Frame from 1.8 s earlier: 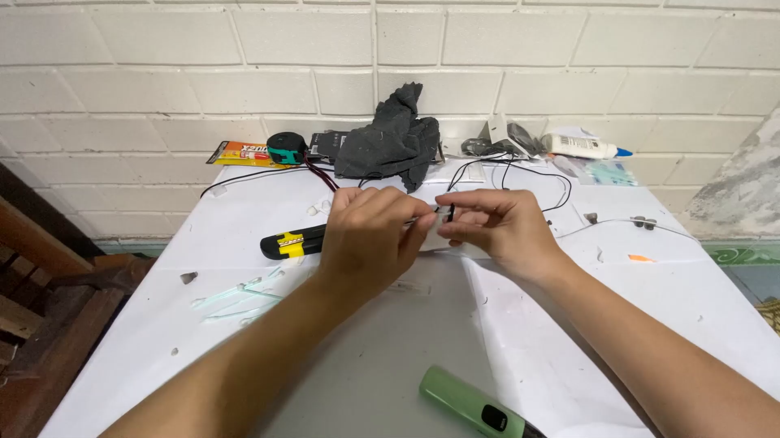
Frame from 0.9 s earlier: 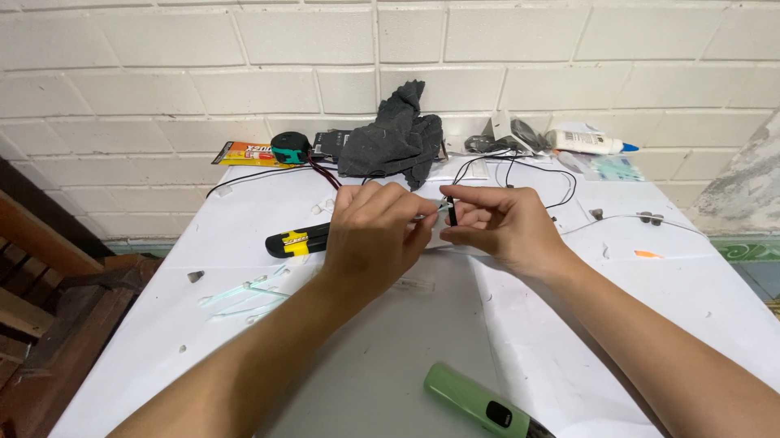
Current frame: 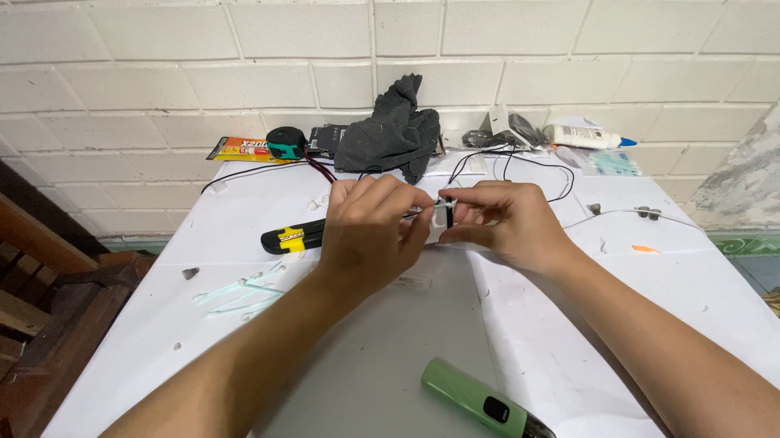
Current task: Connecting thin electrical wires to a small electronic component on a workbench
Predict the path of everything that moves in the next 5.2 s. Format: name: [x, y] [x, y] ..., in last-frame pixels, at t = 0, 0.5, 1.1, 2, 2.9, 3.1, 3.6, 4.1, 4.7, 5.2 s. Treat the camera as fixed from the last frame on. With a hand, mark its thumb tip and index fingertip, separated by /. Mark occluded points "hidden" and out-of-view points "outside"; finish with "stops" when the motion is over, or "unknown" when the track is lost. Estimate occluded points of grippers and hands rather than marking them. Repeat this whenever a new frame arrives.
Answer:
small black plastic component: [450, 215] [449, 207] [447, 217] [450, 219] [452, 211] [451, 213] [453, 209] [442, 225] [461, 193] [475, 169]
mint green cotton swab: [438, 204] [438, 205] [435, 206] [434, 208] hidden hidden hidden hidden hidden [469, 149]
left hand: [429, 207]/[425, 208] [426, 213]/[426, 214] [426, 209]/[422, 209] [424, 207]/[420, 206] [424, 212]/[431, 222] [423, 215]/[430, 223] [427, 219]/[433, 222] [424, 221]/[424, 212] [488, 249]/[504, 246] unknown
right hand: [442, 241]/[443, 199] [442, 231]/[447, 189] [442, 242]/[441, 198] [457, 243]/[437, 202] [450, 235]/[450, 195] [450, 234]/[449, 193] [452, 235]/[452, 194] [438, 252]/[425, 207] [480, 220]/[440, 200] [482, 185]/[473, 158]

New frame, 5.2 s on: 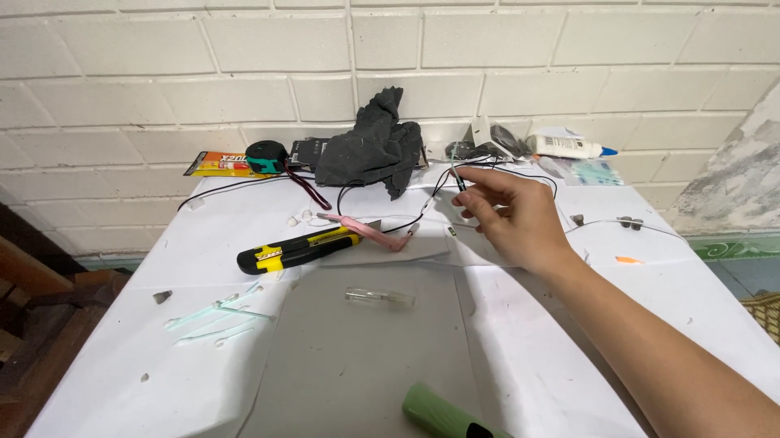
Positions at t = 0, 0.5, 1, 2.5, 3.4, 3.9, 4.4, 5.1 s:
small black plastic component: [461, 183] [475, 178] [454, 202] [443, 219] [438, 214] [448, 202] [442, 214] [438, 218]
mint green cotton swab: [453, 163] [467, 157] hidden [422, 211] [429, 214] [437, 208] stops
right hand: [468, 199]/[458, 172] [479, 192]/[474, 173] [463, 208]/[450, 196] [447, 231]/[438, 214] [438, 240]/[435, 195] [445, 228]/[449, 186] [440, 239]/[442, 197] [441, 243]/[441, 203]

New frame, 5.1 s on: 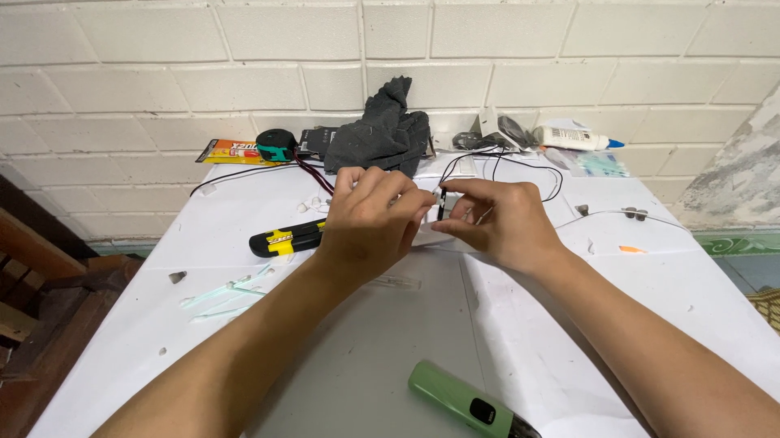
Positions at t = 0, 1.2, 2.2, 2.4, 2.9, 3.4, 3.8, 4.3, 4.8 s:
small black plastic component: [441, 204] [437, 210] [446, 220] [436, 226] stops
left hand: [423, 199]/[422, 206] [417, 194]/[411, 201] [425, 200]/[413, 209] [426, 202]/[411, 210] [424, 199]/[418, 199] [424, 196]/[417, 207] [424, 196]/[415, 208] [423, 191]/[417, 189] [420, 185]/[412, 188]
right hand: [443, 231]/[444, 191] [445, 232]/[440, 193] [448, 242]/[447, 209] [438, 233]/[432, 191] [446, 193]/[443, 200] [454, 186]/[453, 204] [457, 185]/[452, 205] [466, 175]/[456, 202] [462, 178]/[454, 206]

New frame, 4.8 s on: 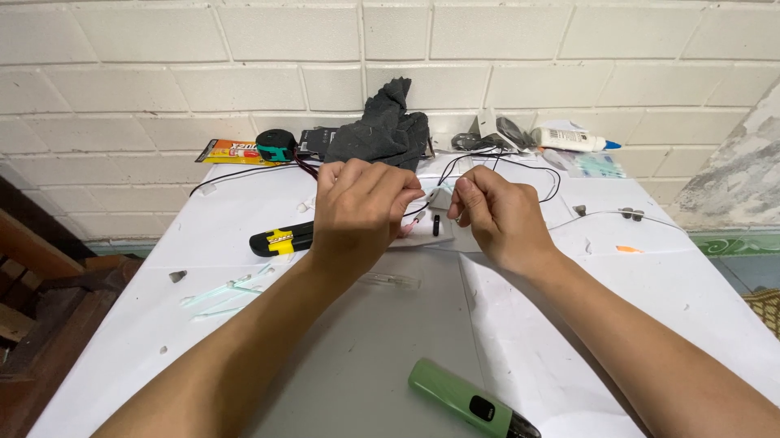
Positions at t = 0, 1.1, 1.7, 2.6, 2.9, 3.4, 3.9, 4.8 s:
mint green cotton swab: [444, 187] [436, 195] [452, 204] [453, 190] stops
left hand: [420, 185]/[412, 188] [417, 188]/[398, 212] [433, 210]/[430, 214] [414, 199]/[417, 203] [415, 214]/[414, 220] [426, 220]/[418, 224] [430, 226]/[413, 227] [418, 218]/[406, 217]
right hand: [462, 178]/[454, 205] [451, 195]/[452, 214] [465, 191]/[463, 199] [437, 240]/[426, 225] [434, 244]/[421, 215] [435, 245]/[430, 198] [432, 246]/[427, 201] [438, 246]/[426, 204]

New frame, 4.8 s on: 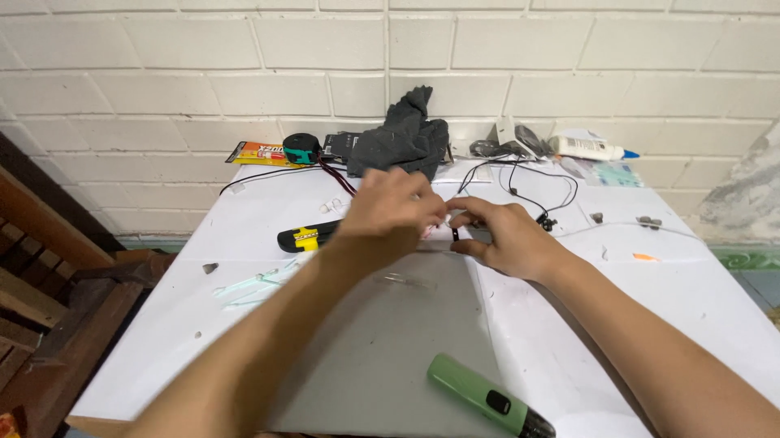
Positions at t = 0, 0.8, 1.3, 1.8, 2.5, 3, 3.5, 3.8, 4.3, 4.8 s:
small black plastic component: [455, 234] [473, 234] [521, 195] [538, 188] hidden hidden hidden [514, 187] [508, 171] [495, 182]
mint green cotton swab: [470, 195] [470, 195] [470, 195] [470, 195] hidden hidden [513, 167] [498, 171] [484, 181] [470, 192]
thin white wire: [617, 223] [617, 223] [617, 223] [617, 223] [548, 233] [628, 205] stops
left hand: [438, 220]/[426, 219] [430, 350]/[442, 320] unknown
right hand: [457, 247]/[445, 206] [500, 237]/[450, 233] [538, 198]/[498, 181] [550, 198]/[535, 191] [543, 200]/[527, 196] [492, 207]/[493, 203] [512, 175]/[508, 185] [510, 169]/[503, 186] [501, 174]/[499, 191] [484, 201]/[483, 193]

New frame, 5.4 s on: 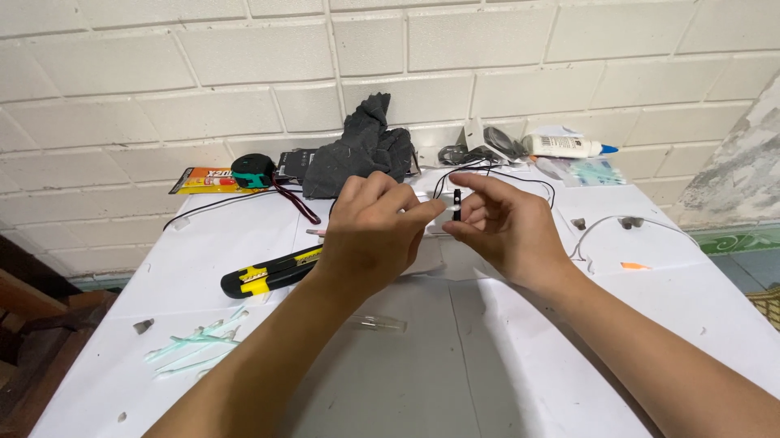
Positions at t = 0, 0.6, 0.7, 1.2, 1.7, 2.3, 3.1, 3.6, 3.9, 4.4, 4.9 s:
left hand: [421, 209]/[435, 212] [422, 208]/[438, 214] [423, 205]/[435, 210] [422, 206]/[440, 206] [427, 211]/[440, 214] [422, 212]/[439, 207] [435, 213]/[432, 224] [435, 217]/[422, 230] stops
right hand: [451, 231]/[453, 183] [455, 232]/[457, 184] [453, 236]/[454, 190] [453, 241]/[445, 192] [461, 231]/[457, 184] [461, 232]/[455, 188] [456, 232]/[450, 196] [456, 225]/[451, 193] [453, 226]/[447, 203] [441, 246]/[437, 194] [447, 242]/[441, 195]

